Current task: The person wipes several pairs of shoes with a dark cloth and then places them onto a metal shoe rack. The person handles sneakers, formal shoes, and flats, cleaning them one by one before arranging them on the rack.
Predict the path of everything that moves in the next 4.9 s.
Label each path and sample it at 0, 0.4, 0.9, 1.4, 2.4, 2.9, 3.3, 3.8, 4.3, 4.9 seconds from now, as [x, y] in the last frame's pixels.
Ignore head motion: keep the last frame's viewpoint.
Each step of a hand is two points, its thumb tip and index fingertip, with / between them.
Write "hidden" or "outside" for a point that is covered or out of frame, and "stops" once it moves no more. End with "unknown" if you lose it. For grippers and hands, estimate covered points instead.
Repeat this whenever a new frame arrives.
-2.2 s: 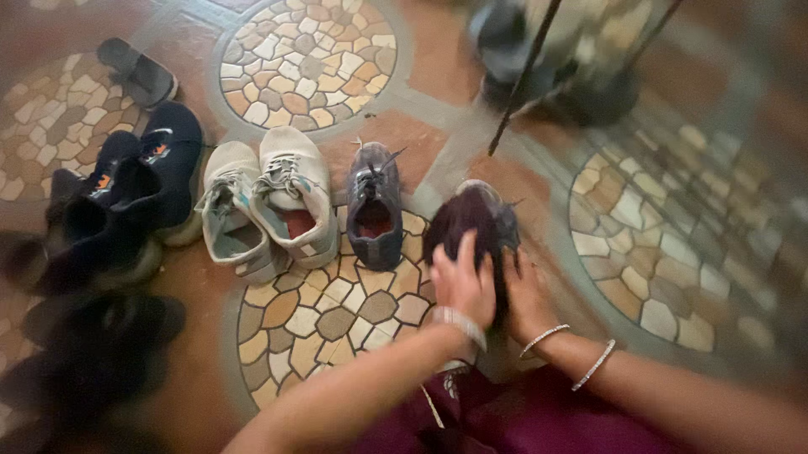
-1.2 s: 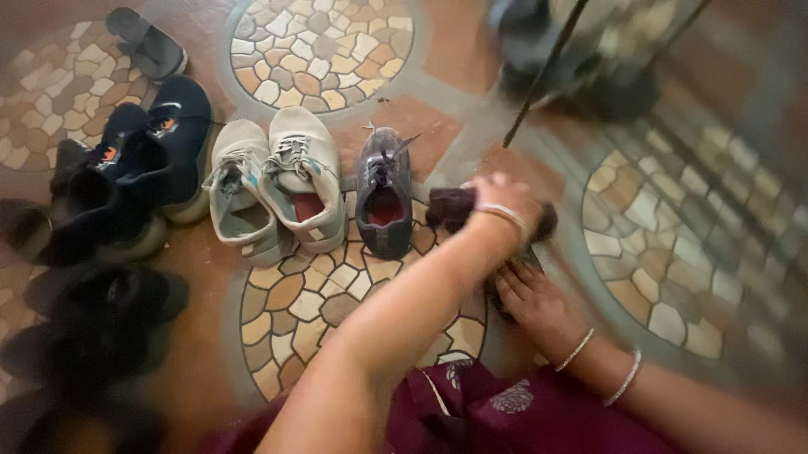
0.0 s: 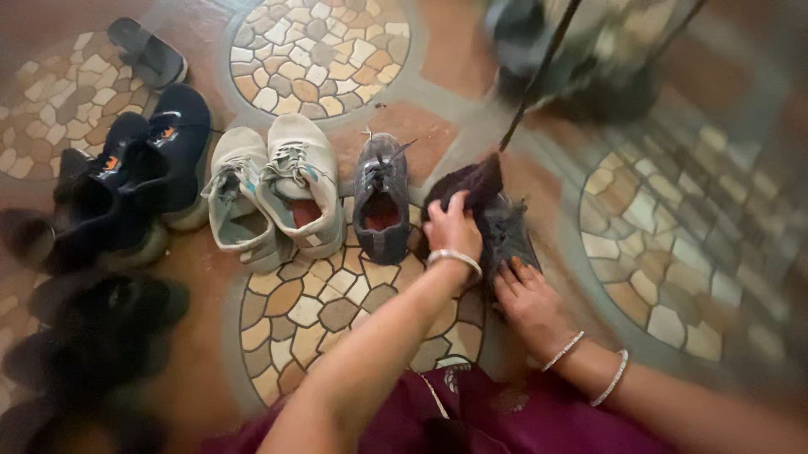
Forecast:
dark cloth: [465, 192] [464, 231] [469, 244] [474, 213] [565, 187] [481, 242] [493, 228] [540, 249] [536, 275] [501, 169]
dark grey sneaker: [508, 242] [509, 235] [507, 237] [513, 261] [513, 255] [492, 264] [495, 255] [490, 242] [490, 242] [492, 269]
left hand: [469, 212]/[468, 192] [473, 240]/[460, 219] [478, 252]/[468, 235] [487, 233]/[502, 223] [483, 207]/[448, 191] [473, 270]/[465, 239] [463, 247]/[468, 232] [460, 250]/[468, 215] [461, 246]/[469, 216] [520, 225]/[487, 147]
right hand: [502, 303]/[498, 275] [508, 296]/[498, 269] [510, 311]/[497, 281] [514, 316]/[495, 296] [556, 199]/[565, 158] [485, 244]/[463, 217] [506, 232]/[486, 203] [541, 248]/[537, 212] [518, 267]/[519, 230] [510, 166]/[519, 141]

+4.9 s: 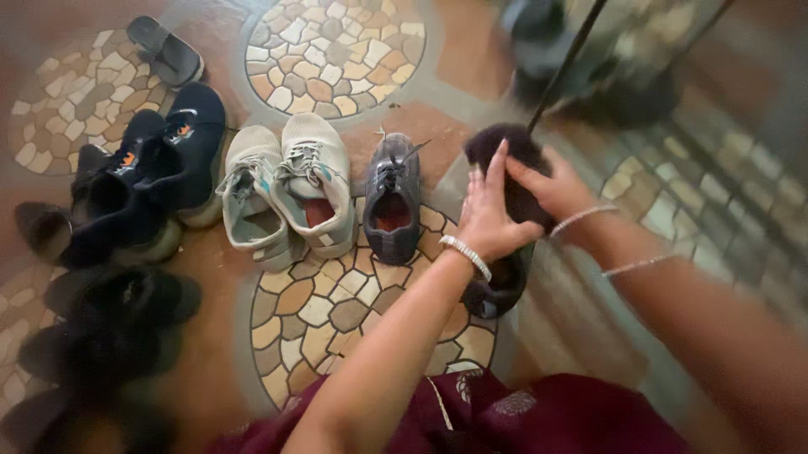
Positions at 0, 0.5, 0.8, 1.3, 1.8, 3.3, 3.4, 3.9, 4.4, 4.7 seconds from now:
dark cloth: [511, 170] [511, 192] [493, 188] [496, 241] [441, 243] [469, 234] [496, 231] [516, 232] [507, 206] [474, 232]
dark grey sneaker: [500, 271] [493, 270] [508, 253] [520, 227] [529, 215] [535, 254] [540, 246] [515, 271] [519, 271] [520, 250]
left hand: [529, 228]/[498, 148] [540, 232]/[534, 194] [491, 193]/[465, 171] [473, 223]/[469, 217] [418, 253]/[417, 236] [474, 269]/[462, 227] [496, 265]/[490, 220] [542, 268]/[545, 249] [533, 226]/[529, 218] [491, 264]/[484, 223]
right hand: [520, 168]/[530, 142] [512, 263]/[531, 220] [534, 261]/[547, 221] [532, 258]/[533, 227] [516, 232]/[550, 223] [534, 274]/[546, 258] [509, 285]/[559, 225] [524, 317]/[505, 293] [525, 315]/[505, 283] [523, 314]/[504, 284]

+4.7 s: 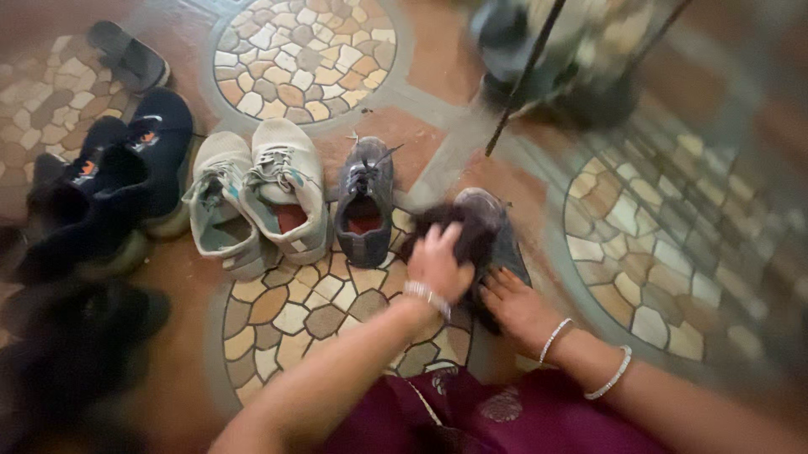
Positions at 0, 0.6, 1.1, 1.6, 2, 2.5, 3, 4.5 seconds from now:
dark cloth: [452, 236] [451, 287] [466, 213] [483, 217] [462, 186] [469, 288] [475, 279] [450, 279]
dark grey sneaker: [497, 252] [487, 249] [507, 264] [501, 272] [498, 252] [492, 243] [487, 236] [491, 240]
left hand: [469, 267]/[461, 227] [460, 289]/[452, 259] [497, 234]/[504, 209] [518, 247]/[529, 225] [498, 207]/[497, 180] [467, 267]/[458, 257] [511, 322]/[503, 258] [491, 335]/[495, 301]
right hand: [502, 315]/[483, 287] [501, 325]/[491, 303] [503, 327]/[483, 295] [503, 336]/[480, 297] [499, 327]/[479, 289] [497, 294]/[500, 271] [494, 255]/[485, 236] [513, 272]/[512, 245]

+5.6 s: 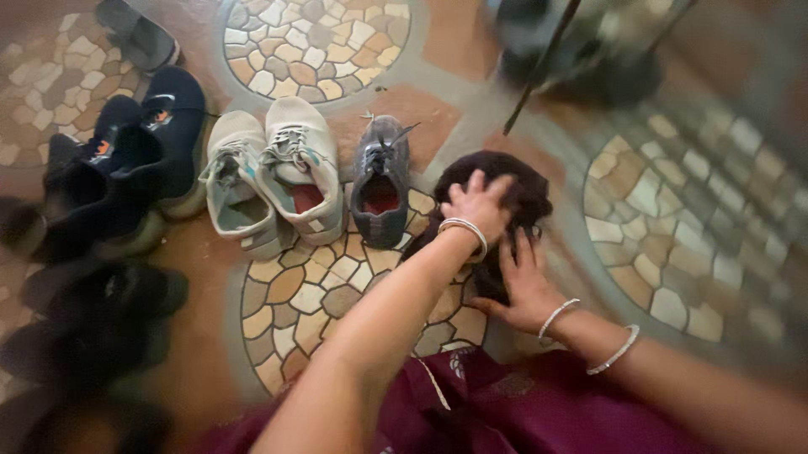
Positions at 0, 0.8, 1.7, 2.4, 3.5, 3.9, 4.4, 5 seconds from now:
dark cloth: [490, 195] [459, 262] [364, 297] [335, 327] [292, 345] [276, 329] [384, 276] [768, 258]
dark grey sneaker: [502, 259] [492, 228] [432, 185] [431, 178] [432, 180] [428, 172] stops
left hand: [519, 212]/[511, 176] [459, 244]/[450, 220] [363, 268]/[375, 253] [319, 329]/[350, 302] [383, 237]/[390, 221] [321, 329]/[344, 287] [399, 245]/[408, 204] [773, 262]/outside
right hand: [476, 304]/[505, 229] [481, 295]/[502, 235] [431, 234]/[443, 222] [451, 285]/[429, 246] [443, 236]/[442, 224] [370, 301]/[353, 243] [398, 303]/[431, 194] outside

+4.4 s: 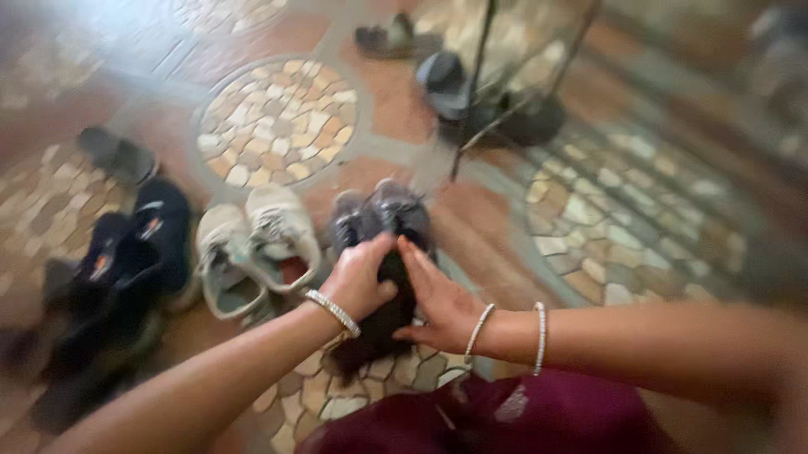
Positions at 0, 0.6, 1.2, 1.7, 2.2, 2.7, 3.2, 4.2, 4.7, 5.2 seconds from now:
dark cloth: [381, 315] [664, 236] [553, 152] [611, 260] [644, 232] [559, 162] [556, 144] [617, 187] [751, 287] [637, 211]
left hand: [389, 285]/[390, 249] [673, 238]/[716, 220] [560, 147]/[564, 126] [598, 236]/[630, 227] [658, 249]/[678, 234] [538, 146]/[544, 134] [559, 178]/[579, 166] [612, 218]/[643, 205] [752, 336]/[795, 316] [661, 252]/[689, 240]
right hand: [395, 332]/[403, 237] [703, 242]/[735, 204] [591, 171]/[586, 158] [663, 261]/[666, 224] [711, 262]/[732, 262] [586, 178]/[568, 160] [567, 209]/[583, 167] [665, 238]/[657, 216] [779, 349]/[794, 352] [678, 277]/[697, 247]

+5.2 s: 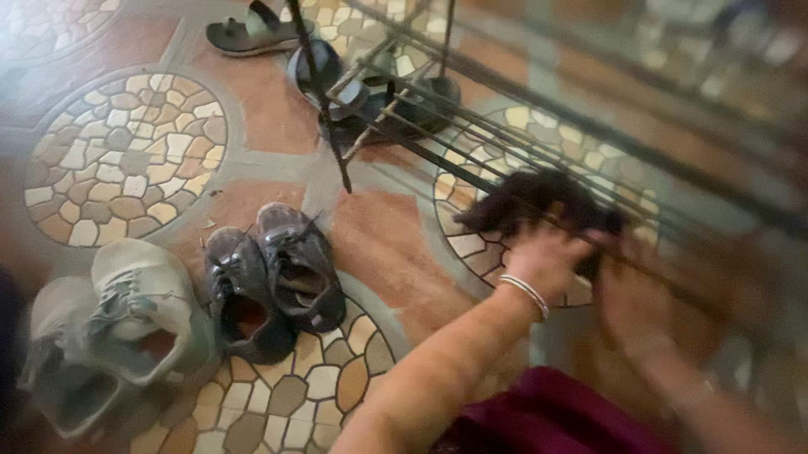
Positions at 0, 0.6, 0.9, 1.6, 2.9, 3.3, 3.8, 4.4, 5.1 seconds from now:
dark cloth: [543, 212] [381, 104] [401, 173] [483, 217] [684, 300] [686, 282] [672, 286] [503, 188] [555, 341]
left hand: [574, 253]/[598, 235] [390, 120]/[393, 107] [415, 213]/[414, 194] [489, 242]/[506, 219] [719, 317]/[752, 297] [710, 325]/[755, 303] [749, 328]/[774, 312] [487, 207]/[505, 183] [554, 332]/[577, 283]
right hand: [595, 277]/[608, 241] [414, 145]/[406, 120] [444, 195]/[430, 182] [562, 273]/[553, 252] [696, 350]/[730, 338] [671, 352]/[712, 299] [721, 347]/[732, 326] [517, 219]/[514, 184] [592, 345]/[593, 334]

